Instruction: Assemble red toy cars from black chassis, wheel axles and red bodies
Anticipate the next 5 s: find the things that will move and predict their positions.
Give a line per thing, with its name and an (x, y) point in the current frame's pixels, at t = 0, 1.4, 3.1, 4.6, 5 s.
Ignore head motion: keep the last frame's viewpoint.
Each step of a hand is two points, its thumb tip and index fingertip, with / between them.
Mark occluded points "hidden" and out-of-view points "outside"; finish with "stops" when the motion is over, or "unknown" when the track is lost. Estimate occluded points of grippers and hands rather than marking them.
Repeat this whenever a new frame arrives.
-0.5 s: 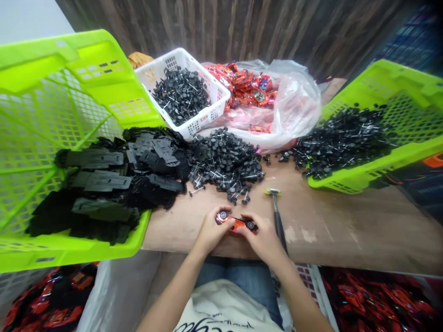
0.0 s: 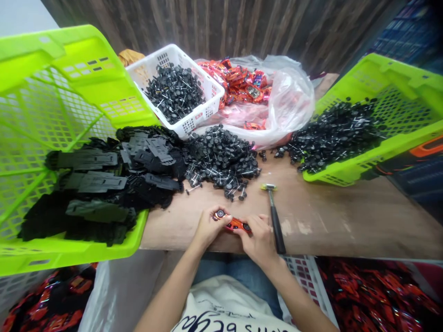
red toy car with black chassis: (233, 222) (242, 219) hidden hidden hidden
wheel axle with black wheels: hidden hidden hidden (291, 203) (277, 206)
left hand: (232, 218)/(228, 217) (238, 215)/(236, 207) (167, 183)/(175, 180) (253, 216)/(245, 205) (254, 214)/(249, 208)
right hand: (238, 229)/(240, 228) (282, 224)/(286, 229) (321, 238)/(315, 235) (300, 192)/(297, 197) (290, 197)/(299, 198)

